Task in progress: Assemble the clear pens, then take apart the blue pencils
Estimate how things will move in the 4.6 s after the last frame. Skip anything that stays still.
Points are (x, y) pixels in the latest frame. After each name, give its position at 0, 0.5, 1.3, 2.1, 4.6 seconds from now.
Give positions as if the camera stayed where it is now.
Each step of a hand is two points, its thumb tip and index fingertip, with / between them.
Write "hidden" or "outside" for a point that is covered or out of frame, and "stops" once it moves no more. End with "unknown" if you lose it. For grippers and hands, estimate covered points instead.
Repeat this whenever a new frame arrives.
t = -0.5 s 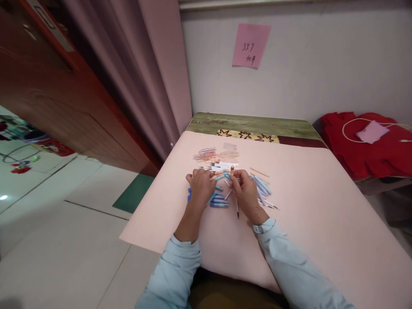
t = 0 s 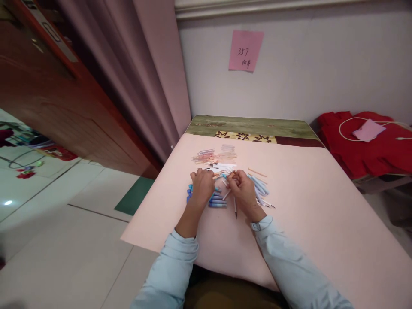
clear pen with brown tip: (233, 176) (234, 172) (233, 172) (233, 173) (226, 182)
left hand: (211, 180)/(214, 181) (215, 180)/(219, 181) (222, 177)/(221, 177) (215, 176)/(221, 174) (217, 179)/(216, 178)

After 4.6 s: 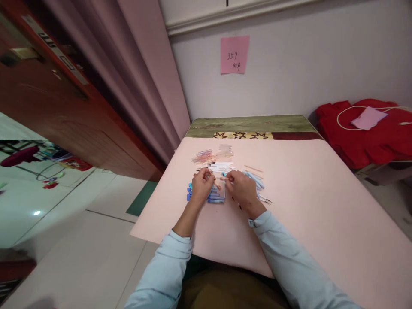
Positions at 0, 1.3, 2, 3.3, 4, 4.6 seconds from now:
bunch of blue pencils: (216, 197) (216, 197) (216, 197) (212, 192) (226, 180) (218, 186)
left hand: (214, 176)/(213, 175) (219, 176)/(224, 170) (222, 175)/(220, 166) (205, 196)/(203, 197) (220, 188)/(217, 185) (219, 189)/(220, 185)
right hand: (228, 179)/(228, 178) (234, 171)/(233, 166) (232, 170)/(232, 167) (226, 198)/(222, 193) (229, 184)/(229, 183) (223, 190)/(222, 189)

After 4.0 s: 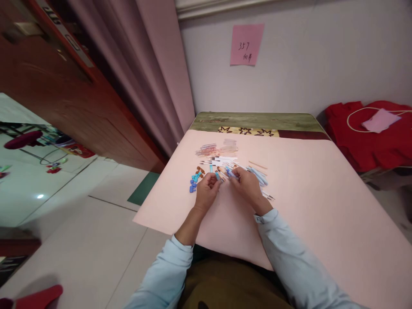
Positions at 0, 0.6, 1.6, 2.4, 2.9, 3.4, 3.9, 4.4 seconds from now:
bunch of blue pencils: (230, 173) (222, 179) (228, 172) (230, 182) (228, 179) (231, 179) (234, 175) (236, 172)
right hand: (232, 178)/(232, 178) (226, 184)/(225, 183) (229, 178)/(226, 167) (226, 185)/(222, 182) (228, 184)/(226, 181) (229, 182)/(227, 181) (229, 177)/(232, 180) (236, 173)/(236, 175)

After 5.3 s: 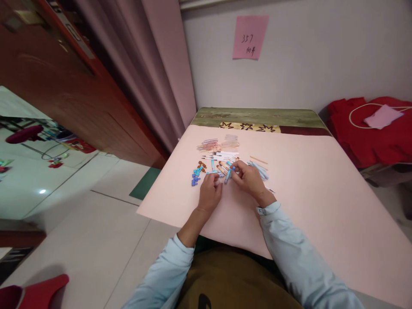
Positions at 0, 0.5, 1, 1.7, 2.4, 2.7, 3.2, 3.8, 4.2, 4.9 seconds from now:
left hand: (219, 185)/(220, 179) (203, 176)/(207, 172) (205, 183)/(210, 173) (199, 182)/(204, 174) (199, 181)/(204, 175) (200, 181)/(204, 175) (203, 180)/(207, 174) (220, 175)/(221, 171) (219, 172)/(220, 168) (213, 174)/(211, 170)
right hand: (233, 174)/(231, 170) (233, 177)/(233, 174) (237, 176)/(241, 169) (213, 179)/(210, 175) (214, 183)/(212, 178) (214, 184)/(210, 173) (221, 175)/(220, 170) (223, 174)/(222, 168) (223, 170)/(222, 167) (220, 175)/(217, 172)

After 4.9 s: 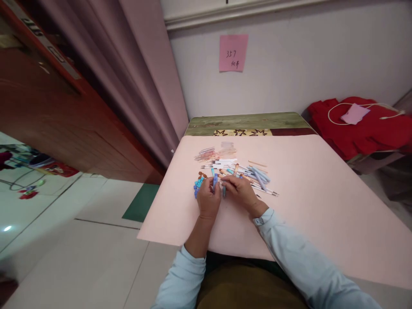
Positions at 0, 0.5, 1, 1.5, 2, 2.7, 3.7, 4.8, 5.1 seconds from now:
left hand: (217, 183)/(215, 179) (210, 185)/(209, 178) (211, 184)/(214, 179) (235, 188)/(236, 183) (235, 188)/(234, 181) (230, 191)/(231, 187) (229, 189)/(225, 179) (231, 191)/(228, 186) (233, 193)/(229, 189)
right hand: (225, 183)/(221, 181) (222, 184)/(216, 179) (250, 184)/(250, 188) (242, 187)/(248, 184) (243, 190)/(245, 190) (245, 187)/(245, 182) (241, 185)/(241, 182) (237, 191)/(234, 189) (235, 194)/(229, 189)

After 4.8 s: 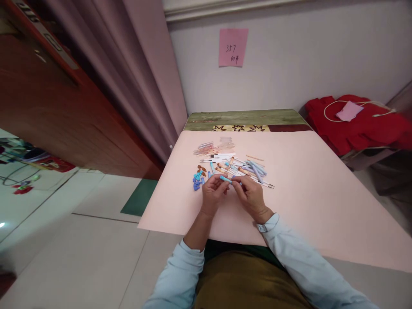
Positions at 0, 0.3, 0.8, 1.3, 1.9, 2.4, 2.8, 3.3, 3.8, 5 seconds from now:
light blue pencil barrel: (225, 179) (227, 181) (232, 185) (218, 176) (220, 175) hidden hidden hidden hidden hidden
left hand: (228, 182)/(226, 177) (230, 184)/(227, 180) (234, 187)/(232, 187) (220, 178)/(216, 170) (222, 180)/(219, 170) (227, 182)/(229, 177) (228, 182)/(229, 179) (234, 186)/(234, 179) (233, 184)/(226, 169) (235, 186)/(236, 181)
right hand: (234, 182)/(231, 181) (232, 185)/(227, 180) (237, 187)/(231, 184) (244, 176)/(241, 173) (237, 185)/(240, 181) (237, 185)/(239, 181) (238, 184)/(239, 184) (233, 185)/(230, 183) (237, 182)/(234, 178) (239, 186)/(235, 182)

